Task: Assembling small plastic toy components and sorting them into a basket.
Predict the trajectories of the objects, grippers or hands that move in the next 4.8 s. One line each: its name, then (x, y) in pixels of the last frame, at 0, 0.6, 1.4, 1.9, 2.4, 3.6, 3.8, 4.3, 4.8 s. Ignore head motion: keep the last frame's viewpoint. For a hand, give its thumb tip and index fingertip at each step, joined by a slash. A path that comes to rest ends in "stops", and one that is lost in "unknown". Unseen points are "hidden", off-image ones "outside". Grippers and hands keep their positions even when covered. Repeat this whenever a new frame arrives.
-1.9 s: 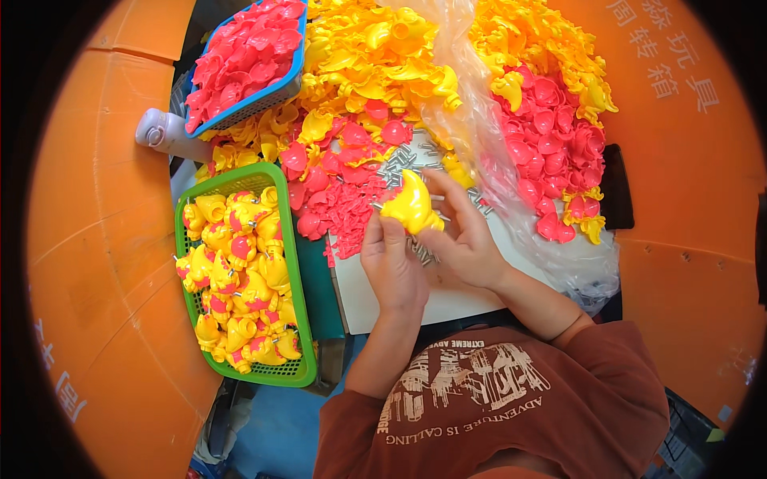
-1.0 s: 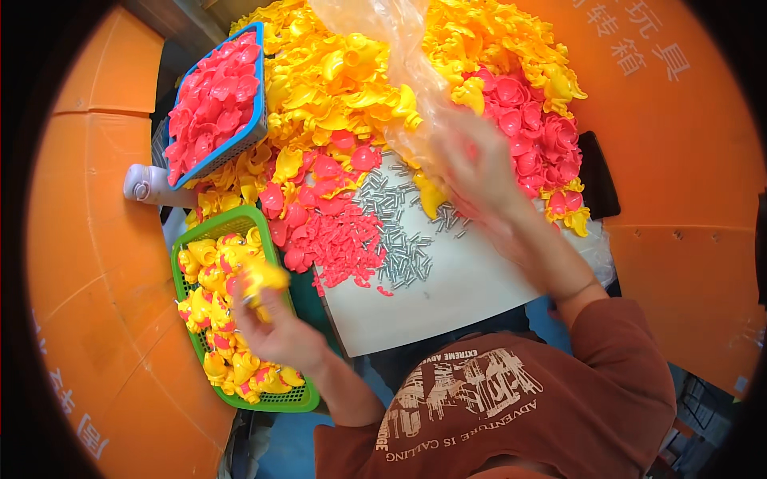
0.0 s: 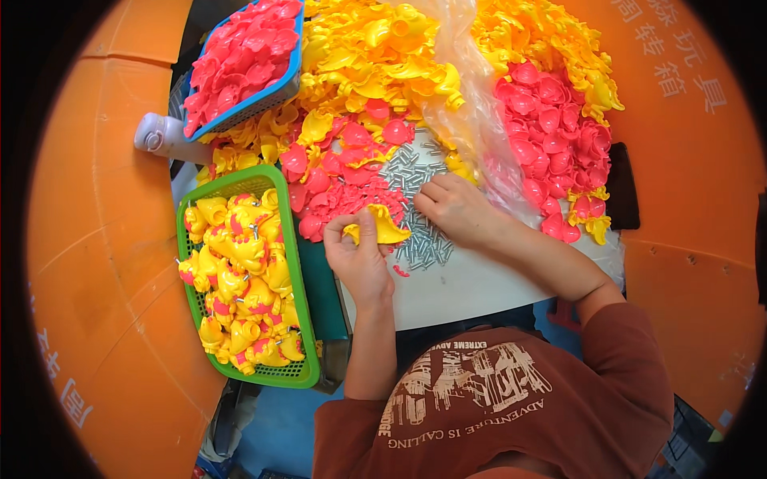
yellow toy half shell: (379, 226) (394, 225) (401, 232) (366, 237) (378, 243) (401, 213) (401, 213) (410, 216) (369, 240)
metal pin: hidden (413, 213) (401, 211) (346, 226) (349, 217) (378, 217) (377, 215) (385, 218) (341, 239)
pink domed belly piece: hidden hidden hidden (352, 158) (367, 214) (396, 234) (396, 232) (402, 240) (363, 261)
left hand: (367, 213)/(357, 217) (397, 219)/(387, 202) (399, 228)/(392, 212) (372, 241)/(359, 225) (359, 212)/(367, 203) (354, 219)/(396, 190) (354, 219)/(396, 189) (363, 217)/(406, 188) (358, 244)/(361, 223)
right hand: (430, 213)/(427, 207) (421, 215)/(413, 207) (413, 215)/(411, 209) (354, 169)/(349, 160) (396, 227)/(386, 220) (416, 243)/(412, 237) (413, 247)/(410, 239) (419, 254)/(417, 242) (387, 182)/(384, 170)

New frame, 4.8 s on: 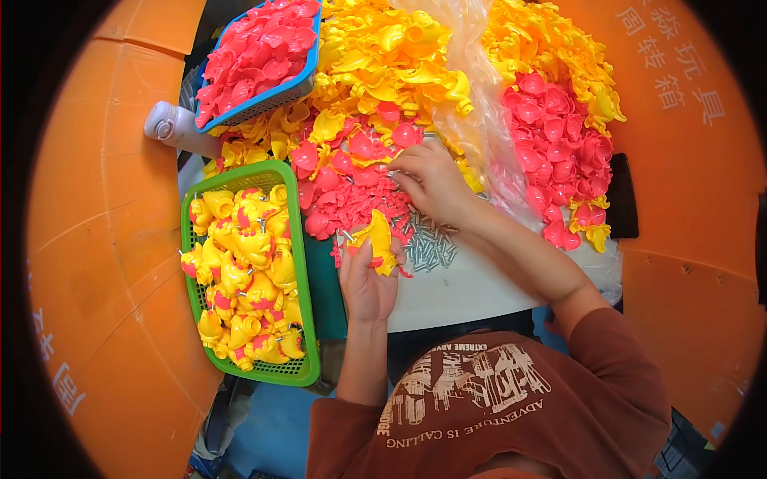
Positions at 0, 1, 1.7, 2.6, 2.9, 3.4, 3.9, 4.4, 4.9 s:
yellow toy half shell: (376, 238) (371, 230) (370, 228) (418, 236) (418, 239) (411, 234) (387, 216) (427, 240) (439, 244)
metal pin: (349, 236) (344, 220) (345, 220) (400, 216) (401, 219) (389, 213) (361, 208) (403, 192) (419, 198)
pink domed belly piece: (369, 259) (361, 246) (365, 248) hidden hidden hidden (374, 232) (414, 229) (434, 239)
small pink spine strip: hidden hidden (388, 182) (417, 217) (412, 216) (405, 215) (378, 198) hidden hidden
left hand: (366, 242)/(369, 221) (340, 230)/(366, 216) (338, 228)/(359, 212) (396, 229)/(412, 208) (400, 233)/(410, 208) (380, 229)/(399, 206) (352, 219)/(373, 199) (386, 207)/(420, 189) (401, 217)/(416, 187)
right hand: (396, 183)/(393, 170) (406, 179)/(403, 170) (402, 192)/(398, 184) (427, 225)/(422, 212) (429, 234)/(423, 218) (425, 222)/(405, 213) (367, 106)/(374, 85) (449, 198)/(443, 164) (452, 266)/(444, 211)

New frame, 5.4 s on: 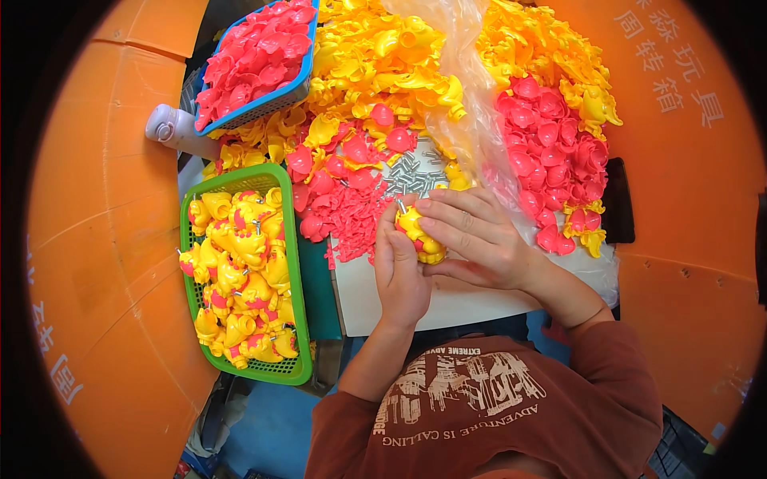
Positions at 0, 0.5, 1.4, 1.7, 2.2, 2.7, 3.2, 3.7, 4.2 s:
yellow toy half shell: (423, 251) (417, 239) (407, 219) (287, 229) hidden hidden hidden hidden hidden
metal pin: (401, 206) (398, 224) (393, 211) hidden hidden hidden hidden hidden hidden
pink domed belly piece: (418, 245) (399, 250) (399, 235) hidden hidden hidden hidden hidden hidden
small pink spine strip: hidden (419, 218) (406, 204) hidden hidden hidden hidden hidden hidden
yellow toy half shell: (417, 225) (422, 236) (410, 216) (290, 225) hidden hidden hidden hidden hidden
yellow toy half shell: hidden hidden hidden hidden (531, 68) (428, 192) (385, 216) (387, 232) (396, 238)
left hand: (384, 230)/(402, 197) (417, 249)/(410, 209) (423, 227)/(398, 202) (299, 236)/(260, 224) (326, 227)/(290, 205) (421, 218)/(413, 183) (378, 224)/(368, 197) (391, 220)/(375, 219) (399, 228)/(381, 227)
right hand: (433, 268)/(424, 220) (442, 252)/(431, 206) (422, 191)/(412, 192) (407, 164)/(413, 127) (527, 70)/(530, 58) (434, 194)/(424, 182) (428, 208)/(415, 196) (420, 215)/(412, 207) (420, 214)/(417, 210)

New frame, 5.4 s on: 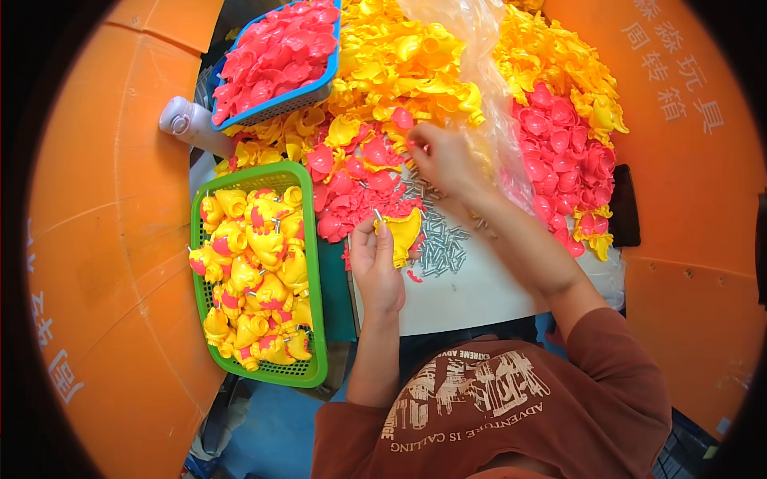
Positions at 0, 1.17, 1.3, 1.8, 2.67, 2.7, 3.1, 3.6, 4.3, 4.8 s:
yellow toy half shell: (403, 232) (423, 213) (424, 213) (425, 214) (407, 229) (408, 229) (401, 232) (428, 249) (409, 245) (402, 225)
metal pin: (379, 216) (397, 211) (400, 212) (402, 216) (376, 222) (377, 221) (373, 223) (407, 226) (386, 228) (376, 214)
pink domed belly piece: (415, 144) (422, 229) (419, 234) (419, 235) (400, 249) (402, 250) (394, 251) (422, 257) (397, 253) (389, 238)
small pink spine strip: hidden (431, 146) (431, 146) (431, 146) (432, 146) (431, 145) (429, 173) (423, 228) (406, 227) (395, 208)
left hand: (380, 226)/(384, 219) (379, 217)/(413, 199) (380, 218)/(413, 197) (385, 221)/(414, 197) (380, 229)/(400, 209) (379, 230)/(398, 210) (366, 234)/(392, 214) (404, 242)/(416, 217) (379, 238)/(401, 222) (367, 225)/(394, 204)
right hand: (411, 154)/(416, 143) (441, 243)/(435, 239) (435, 247)/(431, 243) (435, 247)/(431, 241) (429, 167)/(430, 162) (431, 150)/(432, 146) (421, 144)/(420, 139) (435, 234)/(432, 220) (418, 217)/(411, 194) (442, 148)/(432, 139)

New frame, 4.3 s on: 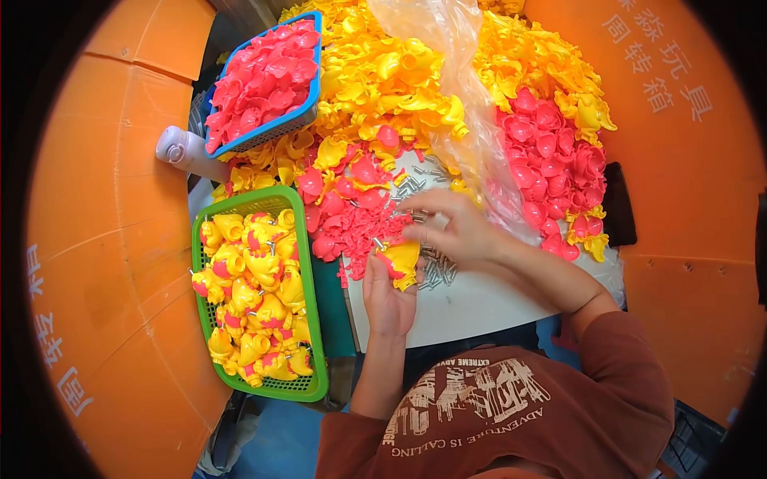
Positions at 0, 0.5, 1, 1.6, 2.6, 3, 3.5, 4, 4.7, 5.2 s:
yellow toy half shell: (403, 260) (395, 241) (425, 268) (435, 270) (425, 255) (434, 261) (430, 267) (423, 249) hidden hidden
metal pin: (379, 244) (368, 232) (397, 232) (408, 235) (403, 248) (412, 253) (408, 263) (398, 247) hidden hidden
pink domed belly piece: (391, 268) (383, 254) (413, 260) (423, 266) hidden hidden hidden hidden hidden hidden
small pink spine strip: (397, 243) (386, 225) hidden hidden (426, 239) (438, 241) (432, 247) (422, 234) hidden hidden
yellow toy half shell: hidden (397, 179) (430, 248) (430, 250) (428, 254) (438, 258) (433, 265) (425, 247) (304, 264) (229, 275)
yellow toy half shell: hidden hidden hidden hidden hidden hidden hidden hidden (499, 84) (438, 207)
left hand: (373, 255)/(393, 238) (360, 243)/(386, 220) (387, 245)/(405, 219) (389, 251)/(409, 220) (428, 266)/(412, 230) (446, 274)/(424, 231) (439, 284)/(418, 237) (423, 260)/(405, 228) (226, 270)/(196, 274) (430, 232)/(397, 194)
right hand: (409, 232)/(402, 210) (427, 164)/(417, 156) (448, 273)/(419, 231) (444, 289)/(432, 239) (447, 263)/(437, 211) (456, 238)/(439, 218) (451, 236)/(434, 214) (443, 226)/(428, 209) (498, 84)/(497, 65) (452, 187)/(447, 180)

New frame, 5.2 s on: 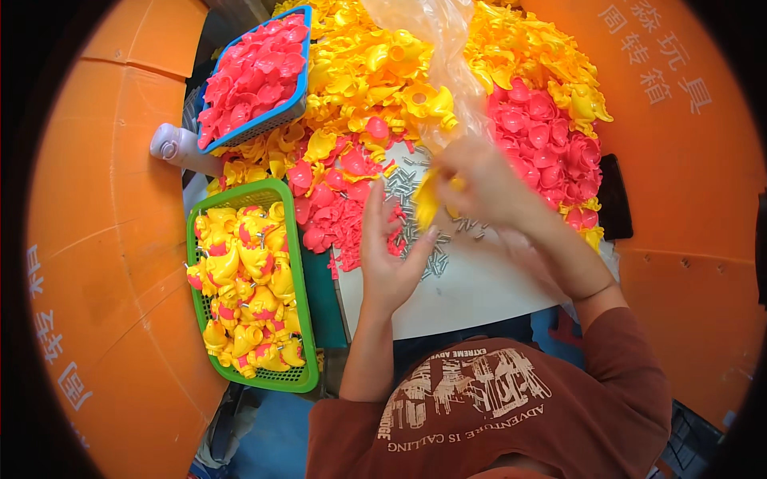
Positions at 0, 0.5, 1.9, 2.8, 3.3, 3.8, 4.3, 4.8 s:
yellow toy half shell: (429, 198) (378, 234) (386, 242) (379, 238) (406, 243) (412, 252) (383, 249) (365, 249)
metal pin: hidden hidden (369, 228) (357, 225) (386, 222) (396, 228) (360, 238) (339, 239)
small pink spine strip: hidden hidden hidden (394, 191) (410, 224) (408, 229) (375, 236) (372, 227)
left hand: (420, 223)/(388, 185) (374, 236)/(366, 216) (382, 243)/(373, 228) (360, 231)/(370, 218) (402, 234)/(405, 217) (414, 239)/(416, 222) (383, 244)/(382, 228) (350, 242)/(356, 229)
right hand: (444, 177)/(439, 170) (417, 208)/(406, 200) (373, 207)/(365, 185) (405, 192)/(394, 188) (428, 230)/(426, 221) (424, 238)/(417, 229) (380, 221)/(375, 212) (373, 168)/(377, 163)

